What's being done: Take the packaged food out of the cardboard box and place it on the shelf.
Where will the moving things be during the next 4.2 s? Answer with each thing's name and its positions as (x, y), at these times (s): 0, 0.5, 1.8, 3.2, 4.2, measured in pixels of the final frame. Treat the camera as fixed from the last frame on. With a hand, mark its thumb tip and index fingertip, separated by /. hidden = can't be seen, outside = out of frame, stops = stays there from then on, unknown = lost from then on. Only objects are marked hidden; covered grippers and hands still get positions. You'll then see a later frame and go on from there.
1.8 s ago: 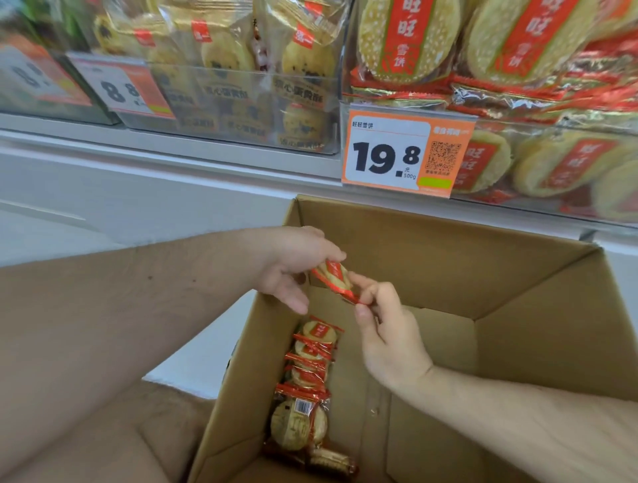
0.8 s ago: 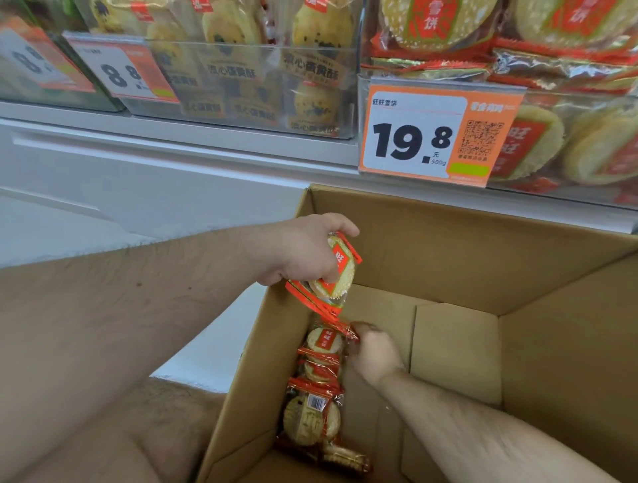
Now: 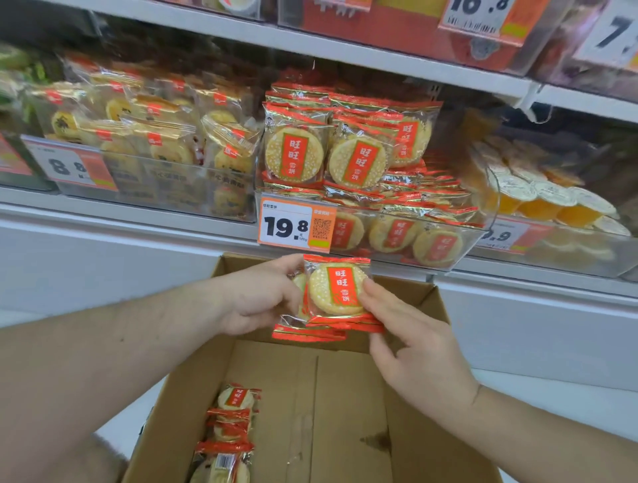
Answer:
red-trimmed rice cracker packet: (337, 290) (349, 282) (410, 155) stops
left hand: (298, 318)/(335, 275) (346, 288)/(349, 222) (335, 244)/(345, 220) (295, 301)/(316, 286) (258, 328)/(258, 321)
right hand: (374, 329)/(359, 290) (385, 295)/(397, 244) (412, 146)/(424, 145) (326, 284)/(328, 281) (266, 383)/(266, 386)

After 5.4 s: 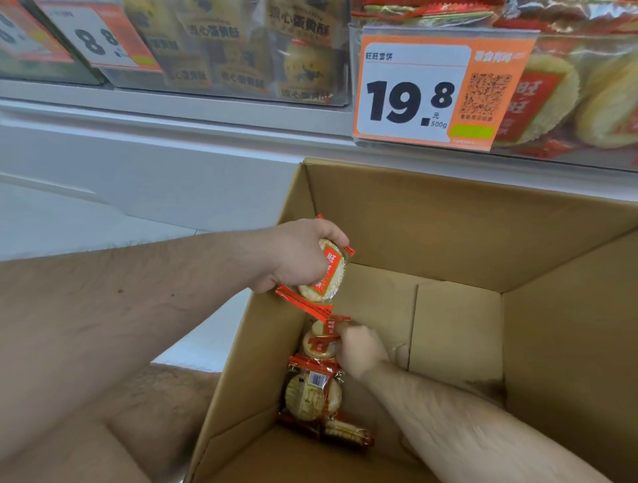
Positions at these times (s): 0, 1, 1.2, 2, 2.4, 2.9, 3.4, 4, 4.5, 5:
red-trimmed rice cracker packet: (327, 334) (600, 229) outside hidden hidden outside hidden hidden hidden hidden
left hand: (312, 272)/(354, 244) (560, 249)/(571, 150) outside unknown
right hand: (346, 341)/(339, 334) outside outside unknown

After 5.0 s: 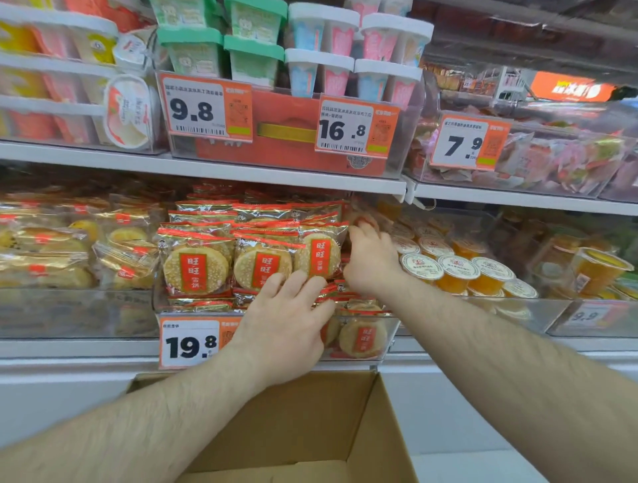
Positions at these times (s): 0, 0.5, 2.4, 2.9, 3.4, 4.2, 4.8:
red-trimmed rice cracker packet: hidden (356, 222) (378, 246) (366, 236) (365, 233) (372, 242) (367, 252)
clear plastic bin of rice crackers: (277, 325) (277, 325) (269, 380) (270, 381) (271, 381) (270, 378) (268, 376)
left hand: (310, 333)/(313, 311) (309, 331)/(317, 308) (281, 360)/(266, 352) unknown
right hand: (350, 263)/(347, 237) (364, 233)/(361, 222) (342, 365)/(369, 370) (361, 245)/(379, 226) (360, 231)/(360, 230) (378, 242)/(380, 227) (373, 258)/(388, 214)

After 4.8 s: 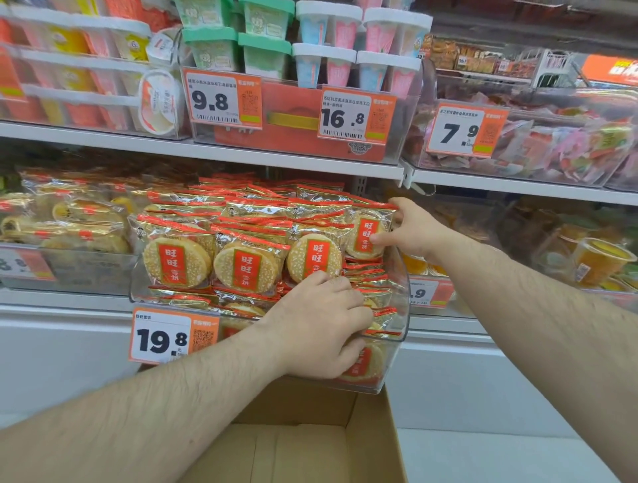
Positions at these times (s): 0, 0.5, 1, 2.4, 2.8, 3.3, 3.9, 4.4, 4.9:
red-trimmed rice cracker packet: hidden hidden outside outside outside outside (148, 458) (155, 414) (120, 389)
red-trimmed rice cracker packet: hidden hidden hidden outside outside outside outside (253, 386) (250, 370)
clear plastic bin of rice crackers: (265, 329) (266, 328) (281, 301) stops
left hand: (364, 340)/(355, 331) (360, 342)/(353, 322) (271, 379)/(267, 367) (196, 453)/(213, 432) outside/(188, 481) (168, 482)/(177, 448) (162, 470)/(200, 420) (204, 398)/(229, 381) (255, 381)/(271, 361)
right hand: (369, 239)/(388, 199) (371, 240)/(402, 199) (295, 327)/(294, 316) (227, 466)/(221, 468) outside outside outside (276, 402)/(279, 383) (225, 422)/(271, 378)

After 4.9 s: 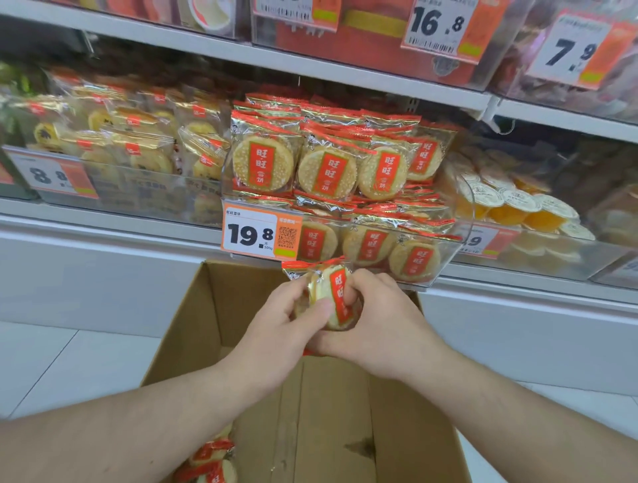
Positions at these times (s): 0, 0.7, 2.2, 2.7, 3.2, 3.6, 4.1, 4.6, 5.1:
red-trimmed rice cracker packet: (333, 296) (372, 306) (423, 158) (414, 171) (428, 166) stops
red-trimmed rice cracker packet: (207, 452) (207, 452) (207, 452) (207, 452) (207, 452) (207, 452) (207, 452) (227, 383) (218, 360)
left hand: (337, 307)/(346, 291) (374, 321)/(372, 216) (374, 239)/(376, 232) (371, 236)/(374, 230) (375, 246)/(386, 225) (315, 307)/(318, 297) (219, 377)/(232, 374) (231, 357)/(228, 329) (216, 359)/(238, 326)
right hand: (303, 343)/(344, 307) (368, 313)/(364, 273) (443, 151)/(440, 142) (425, 162)/(422, 126) (441, 161)/(447, 110) (338, 279)/(337, 280) (232, 429)/(234, 434) (229, 400)/(231, 400) (228, 439)/(227, 445)

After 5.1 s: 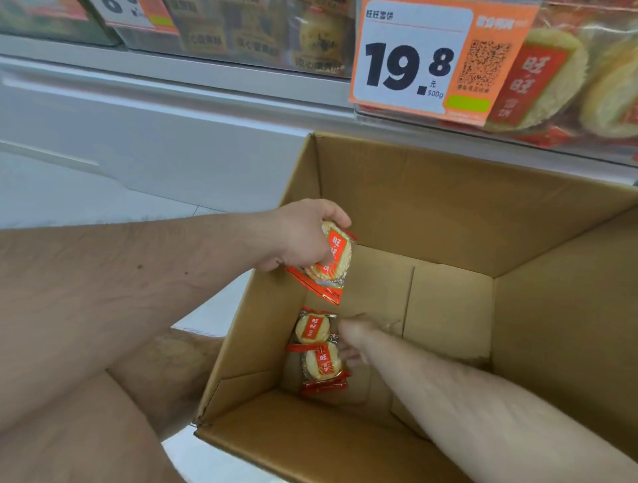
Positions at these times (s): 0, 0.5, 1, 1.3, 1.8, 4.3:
red-trimmed rice cracker packet: (329, 257) (333, 253) (406, 238) hidden hidden hidden
red-trimmed rice cracker packet: (313, 328) (341, 308) (573, 268) outside hidden outside
left hand: (330, 259)/(355, 222) (318, 251)/(360, 220) (395, 261)/(413, 147) (485, 249)/(548, 134) outside outside
right hand: (336, 329)/(334, 335) (346, 321)/(349, 323) (515, 294)/(501, 279) (550, 263)/(565, 248) outside outside

